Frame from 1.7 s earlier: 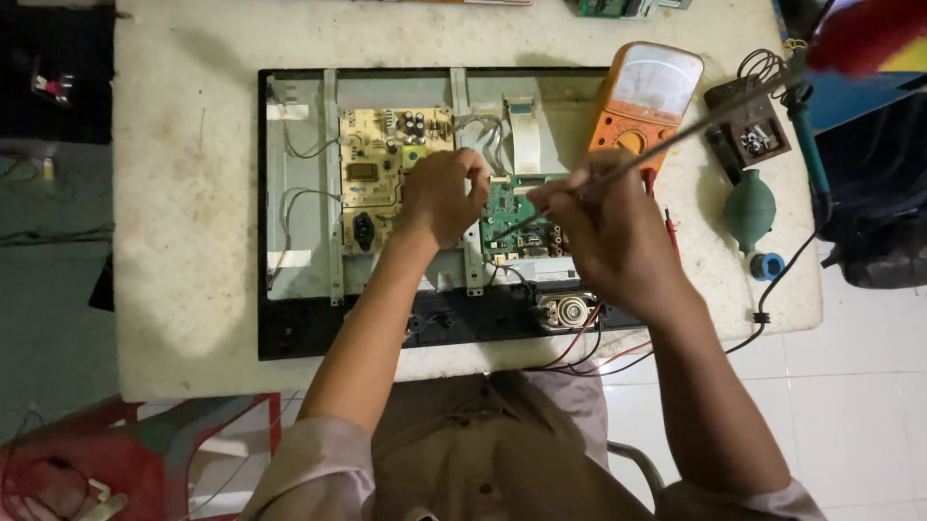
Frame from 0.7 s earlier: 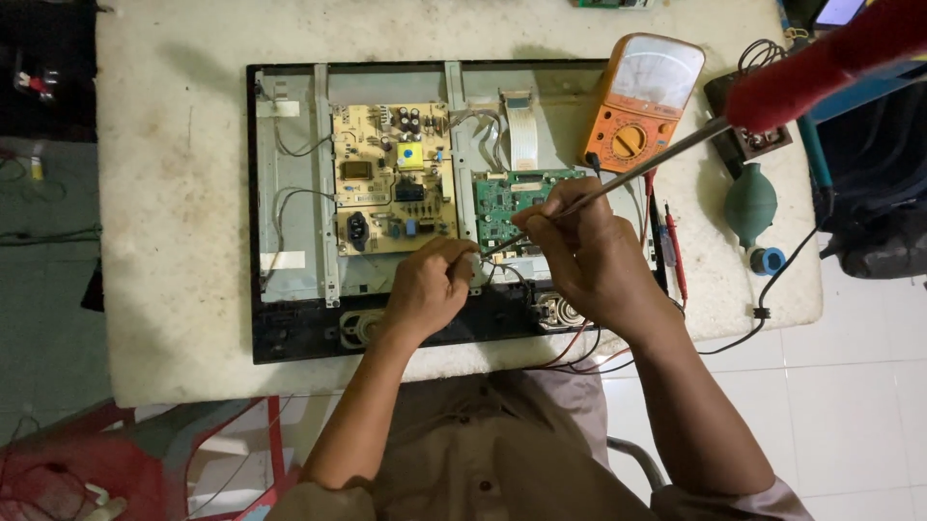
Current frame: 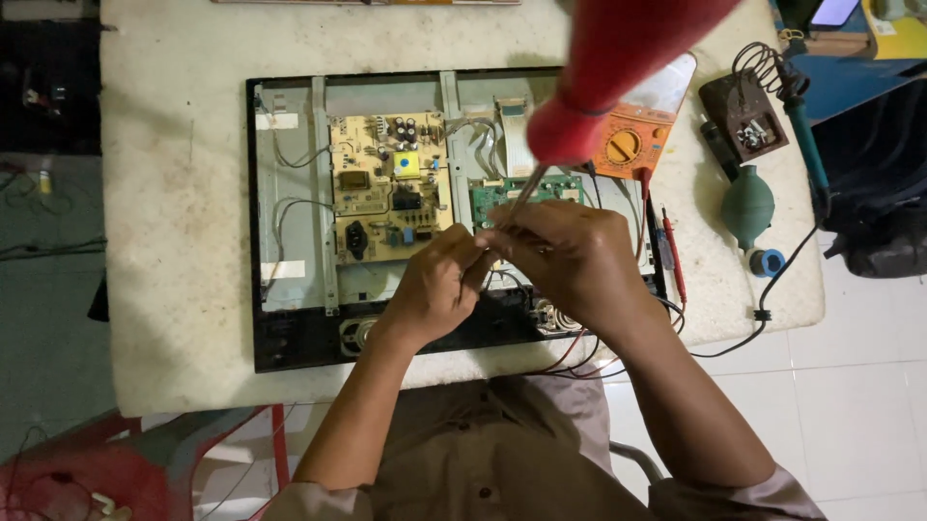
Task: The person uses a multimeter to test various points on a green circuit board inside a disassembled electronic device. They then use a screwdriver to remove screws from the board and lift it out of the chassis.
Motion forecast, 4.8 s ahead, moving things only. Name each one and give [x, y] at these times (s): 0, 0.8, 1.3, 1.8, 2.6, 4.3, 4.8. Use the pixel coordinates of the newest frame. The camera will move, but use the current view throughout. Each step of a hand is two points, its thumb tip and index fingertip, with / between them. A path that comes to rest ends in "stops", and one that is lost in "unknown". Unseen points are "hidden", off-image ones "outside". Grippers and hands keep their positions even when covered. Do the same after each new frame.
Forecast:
long screwdriver with red handle: [558, 142] [597, 172] [616, 208] [631, 238] [635, 227] [637, 164] [649, 146]
left hand: [490, 249]/[496, 258] [497, 259]/[510, 252] [533, 262]/[542, 218] [549, 262]/[559, 228] [536, 266]/[546, 226] [520, 245]/[528, 222] [519, 242]/[527, 225]
right hand: [487, 233]/[494, 226] [882, 50]/[704, 45] unknown

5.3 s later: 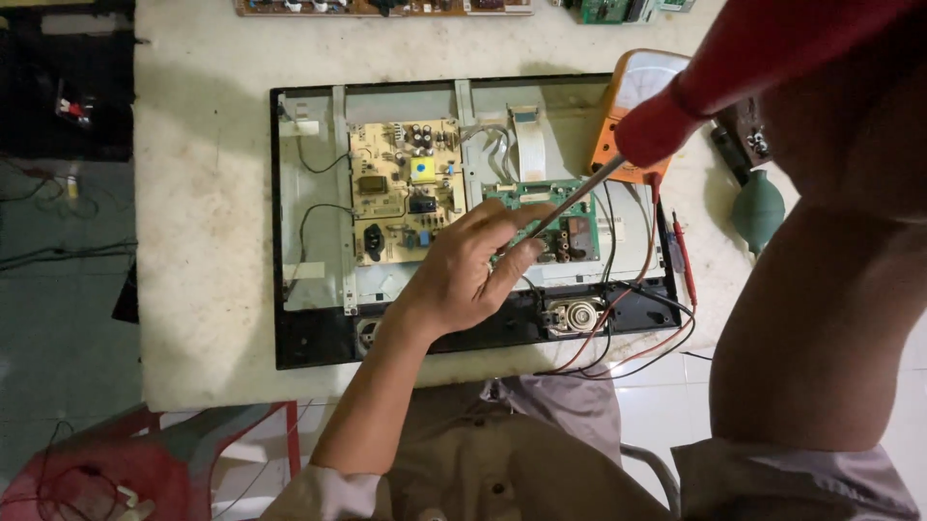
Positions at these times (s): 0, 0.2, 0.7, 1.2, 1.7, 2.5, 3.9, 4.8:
long screwdriver with red handle: [626, 155] [613, 157] [631, 158] [677, 141] [779, 161] [689, 164] [716, 210] [716, 210]
left hand: [531, 240]/[552, 206] [535, 244]/[544, 226] [544, 250]/[533, 234] [501, 264]/[488, 274] [499, 267]/[492, 276] [694, 202]/[688, 196] [502, 255]/[509, 236] [510, 282]/[503, 290]
right hand: [801, 149]/[873, 5] [639, 169]/[685, 58] [529, 220]/[545, 204] [563, 212]/[573, 137] [707, 171]/[760, 85] [681, 231]/[699, 195] [592, 237]/[603, 222] [581, 228]/[591, 224]

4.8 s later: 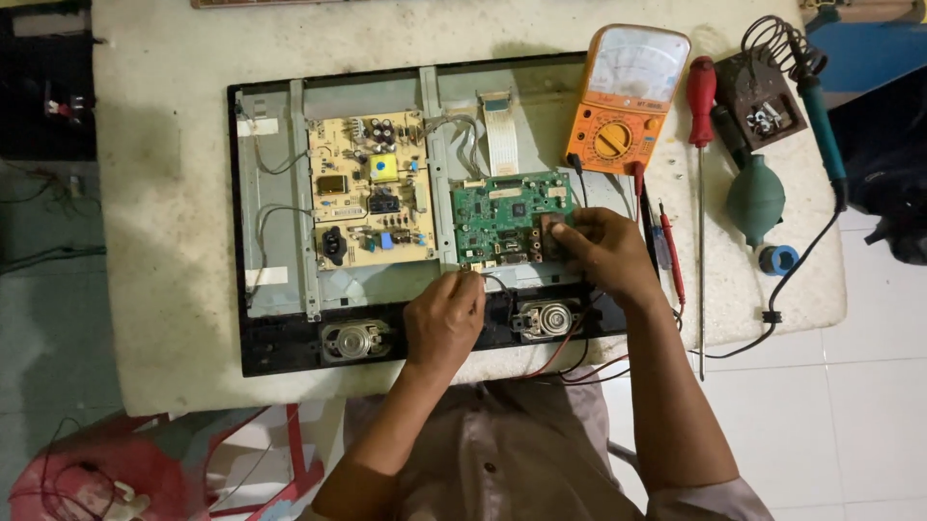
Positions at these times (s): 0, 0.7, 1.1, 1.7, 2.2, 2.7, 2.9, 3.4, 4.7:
green circuit board: [513, 219] [512, 219] [512, 220] [514, 218] [519, 217] [528, 213] [552, 204] [516, 193] [507, 213]
left hand: [481, 282]/[474, 291] [474, 285]/[477, 279] [473, 292]/[478, 288] [482, 268]/[470, 217] [487, 282]/[472, 177] [501, 277]/[475, 173] [517, 278]/[489, 176] [480, 204]/[495, 160] [475, 201]/[454, 167]
right hand: [553, 226]/[568, 219] [554, 227]/[571, 220] [553, 225]/[570, 219] [553, 227]/[569, 219] [555, 230]/[565, 219] [573, 218]/[577, 199] [575, 210]/[587, 191] [465, 252]/[484, 221] [562, 230]/[568, 212]

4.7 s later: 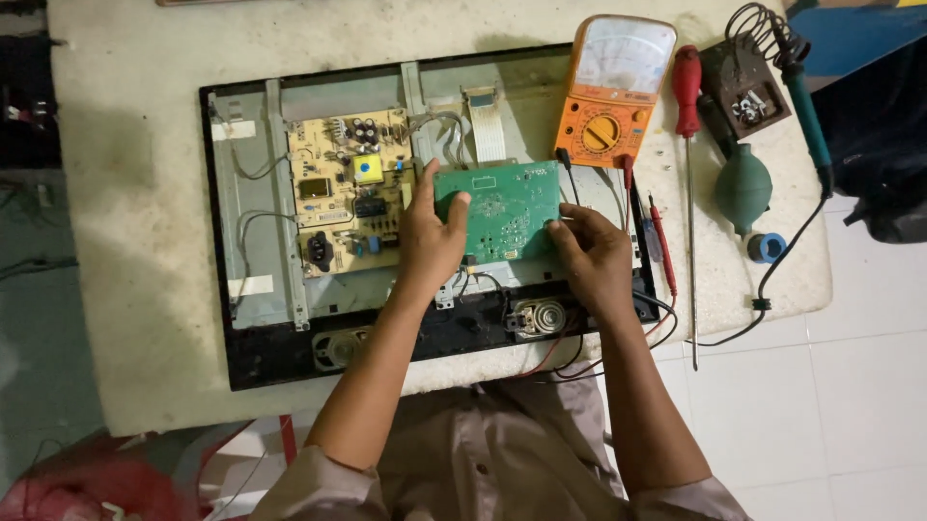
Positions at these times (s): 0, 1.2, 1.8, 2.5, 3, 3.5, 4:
left hand: [463, 200]/[441, 166] [451, 262]/[434, 230] [416, 315]/[403, 296] [417, 315]/[405, 294] [415, 314]/[404, 297] [413, 307]/[408, 292] [457, 238]/[448, 225]
right hand: [553, 226]/[558, 208] [543, 230]/[551, 216] [552, 225]/[554, 204] [551, 225]/[563, 202] [556, 227]/[566, 203] [638, 241]/[639, 236] [558, 230]/[575, 199]

